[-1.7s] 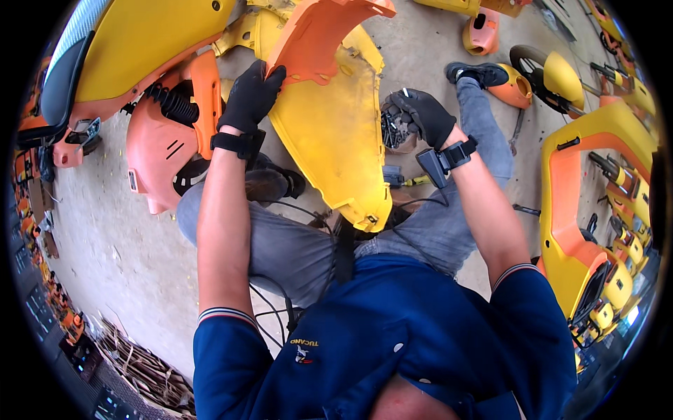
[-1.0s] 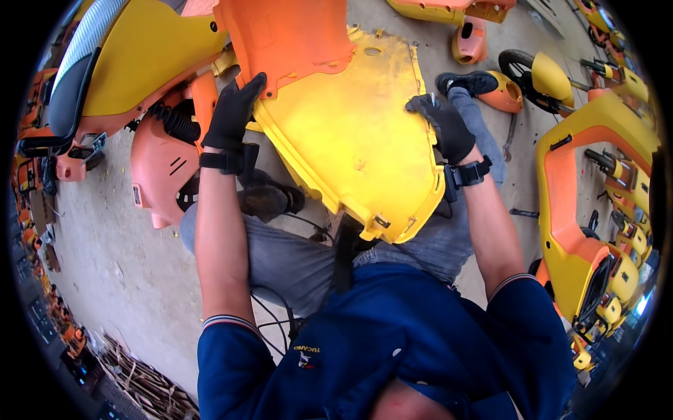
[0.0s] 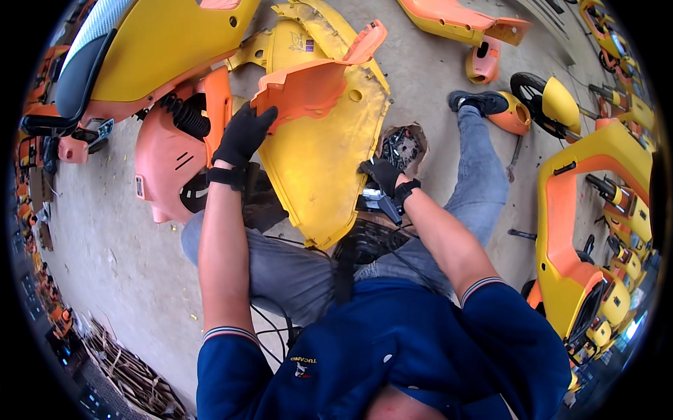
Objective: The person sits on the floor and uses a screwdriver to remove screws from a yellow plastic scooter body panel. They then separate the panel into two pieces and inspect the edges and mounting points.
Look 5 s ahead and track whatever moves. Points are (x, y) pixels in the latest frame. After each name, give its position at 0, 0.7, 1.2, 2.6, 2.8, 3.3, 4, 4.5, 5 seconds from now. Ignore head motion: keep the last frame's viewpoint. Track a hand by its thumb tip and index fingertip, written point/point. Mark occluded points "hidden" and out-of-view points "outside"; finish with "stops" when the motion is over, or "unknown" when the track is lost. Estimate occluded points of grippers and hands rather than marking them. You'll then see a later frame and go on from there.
yellow scooter body panel with orange piece attached: (320, 142) (328, 125) stops
screwdriver with metal shaft: (372, 163) (379, 153) (380, 140) (363, 154) (362, 155) (360, 149) hidden hidden hidden
left hand: (273, 110)/(264, 111) (303, 125)/(296, 127) (354, 150)/(354, 145) (339, 141)/(337, 144) (339, 141)/(338, 144) (340, 140)/(337, 141) (339, 141)/(331, 136) (337, 142)/(331, 137) (342, 145)/(337, 139)
right hand: (360, 166)/(358, 171) (367, 159)/(363, 163) (365, 145)/(359, 143) (368, 161)/(367, 158) (367, 161)/(367, 160) (366, 158)/(361, 158) (353, 151)/(348, 155) (394, 156)/(388, 152) (411, 167)/(411, 165)

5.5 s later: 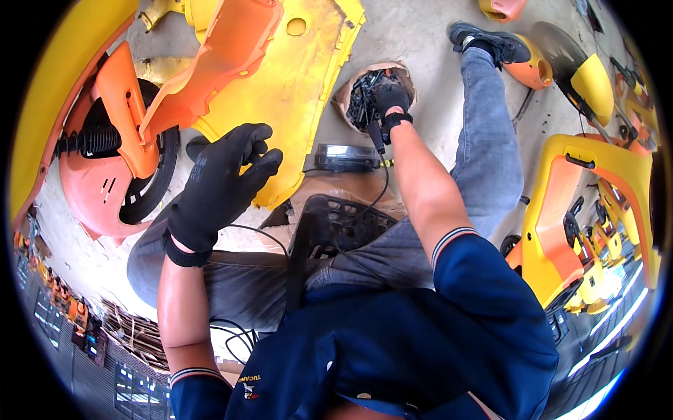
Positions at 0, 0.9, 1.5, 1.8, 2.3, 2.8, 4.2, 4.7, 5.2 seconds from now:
screwdriver with metal shaft: hidden hidden hidden hidden hidden hidden (283, 104) (255, 118) (305, 99)
thin screwdriver bit: hidden hidden hidden hidden hidden hidden (277, 77) (196, 75) (247, 40)
left hand: (275, 160)/(267, 137) (275, 159)/(269, 135) (271, 161)/(260, 140) (256, 135)/(256, 122) (261, 143)/(265, 143) (264, 143)/(272, 138) (285, 175)/(295, 164) (252, 146)/(266, 136) (201, 114)/(214, 98)
right hand: (382, 89)/(382, 87) (374, 87)/(379, 80) (373, 75)/(372, 77) (278, 122)/(280, 114) (273, 157)/(275, 140) (276, 173)/(285, 99) (298, 125)/(278, 100) (298, 145)/(283, 124) (331, 125)/(316, 111)

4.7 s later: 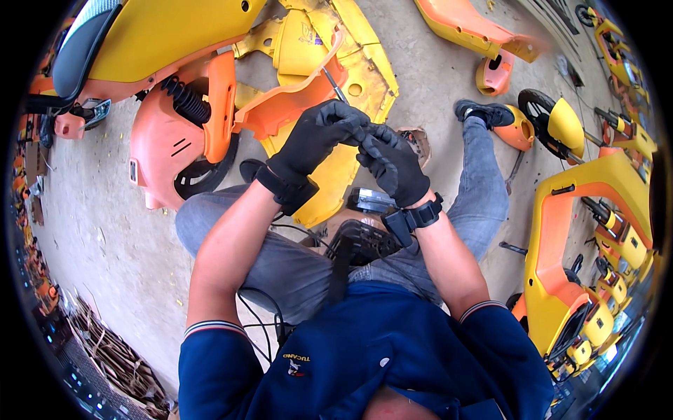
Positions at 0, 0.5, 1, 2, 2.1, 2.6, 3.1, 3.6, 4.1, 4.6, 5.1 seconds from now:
yellow scooter body panel with orange piece attached: (330, 124) (330, 124) (330, 124) (330, 124) (330, 124) (330, 124) (330, 124) (327, 126) (331, 126) (337, 138) (332, 148)
screwdriver with metal shaft: (353, 113) (378, 115) (378, 126) (375, 131) (373, 131) (368, 135) (375, 129) (390, 134) (385, 137) (382, 141) (360, 147)
thin screwdriver bit: (329, 78) (354, 74) (341, 98) (348, 116) (348, 118) (351, 125) (356, 114) (373, 116) (373, 121) (369, 126) (348, 130)
left hand: (354, 122)/(360, 122) (329, 97)/(336, 94) (315, 84)/(329, 81) (336, 107)/(336, 110) (336, 109)/(336, 112) (344, 116)/(343, 119) (315, 88)/(312, 87) (305, 91)/(295, 83) (310, 86)/(311, 82) (315, 95)/(320, 88) (308, 103)/(311, 96)
right hand: (372, 138)/(362, 128) (391, 132)/(381, 126) (397, 142)/(388, 135) (388, 142)/(384, 135) (385, 144)/(382, 137) (376, 147)/(374, 136) (381, 143)/(379, 134) (394, 145)/(392, 139) (388, 144)/(388, 142) (385, 148)/(385, 149) (360, 153)/(361, 155)

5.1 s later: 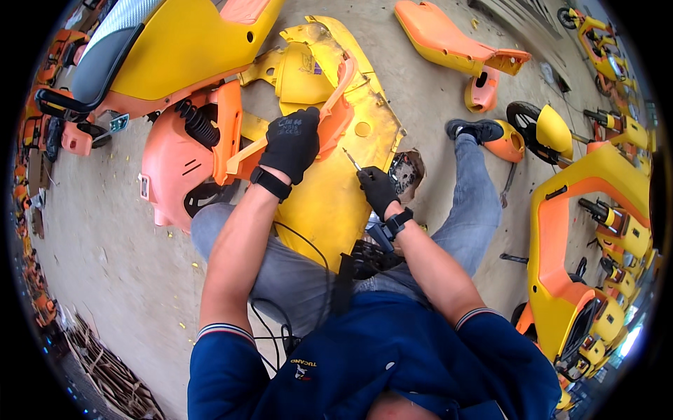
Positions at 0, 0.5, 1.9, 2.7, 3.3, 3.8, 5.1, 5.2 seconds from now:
screwdriver with metal shaft: (359, 169) (346, 169) stops
right hand: (359, 175)/(359, 177) (346, 174)/(347, 179) (347, 172)/(350, 175) (345, 170)/(348, 175) (341, 172)/(346, 172) (342, 172)/(347, 173) stops

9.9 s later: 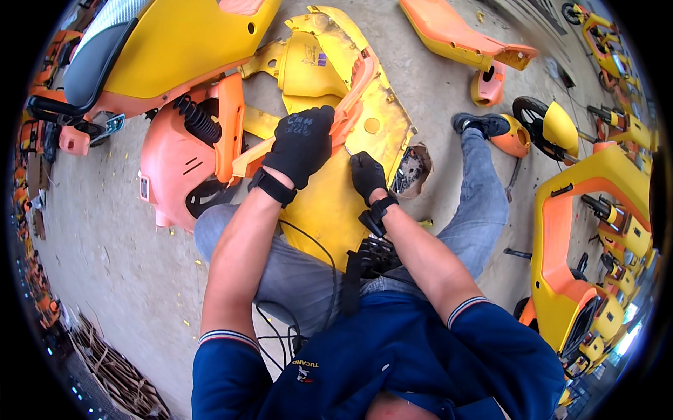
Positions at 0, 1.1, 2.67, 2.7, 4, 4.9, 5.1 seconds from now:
yellow scooter body panel with orange piece attached: (336, 168) (336, 169) (336, 168) (336, 168) (348, 166) (338, 153) (340, 148)
screwdriver with metal shaft: (351, 156) (353, 159) (349, 156) (349, 156) (397, 167) hidden hidden
thin screwdriver bit: (346, 148) (346, 149) (345, 148) (345, 148) (396, 157) hidden hidden
left hand: (323, 131)/(325, 124) (322, 130)/(326, 123) (323, 129)/(324, 123) (323, 129)/(324, 123) (316, 125)/(318, 117) (284, 143)/(261, 121) (282, 145)/(247, 126)
right hand: (351, 158)/(354, 163) (349, 161)/(354, 165) (351, 155)/(346, 167) (351, 155)/(346, 167) (390, 166)/(392, 170) (382, 163)/(385, 166) (388, 152)/(387, 158)

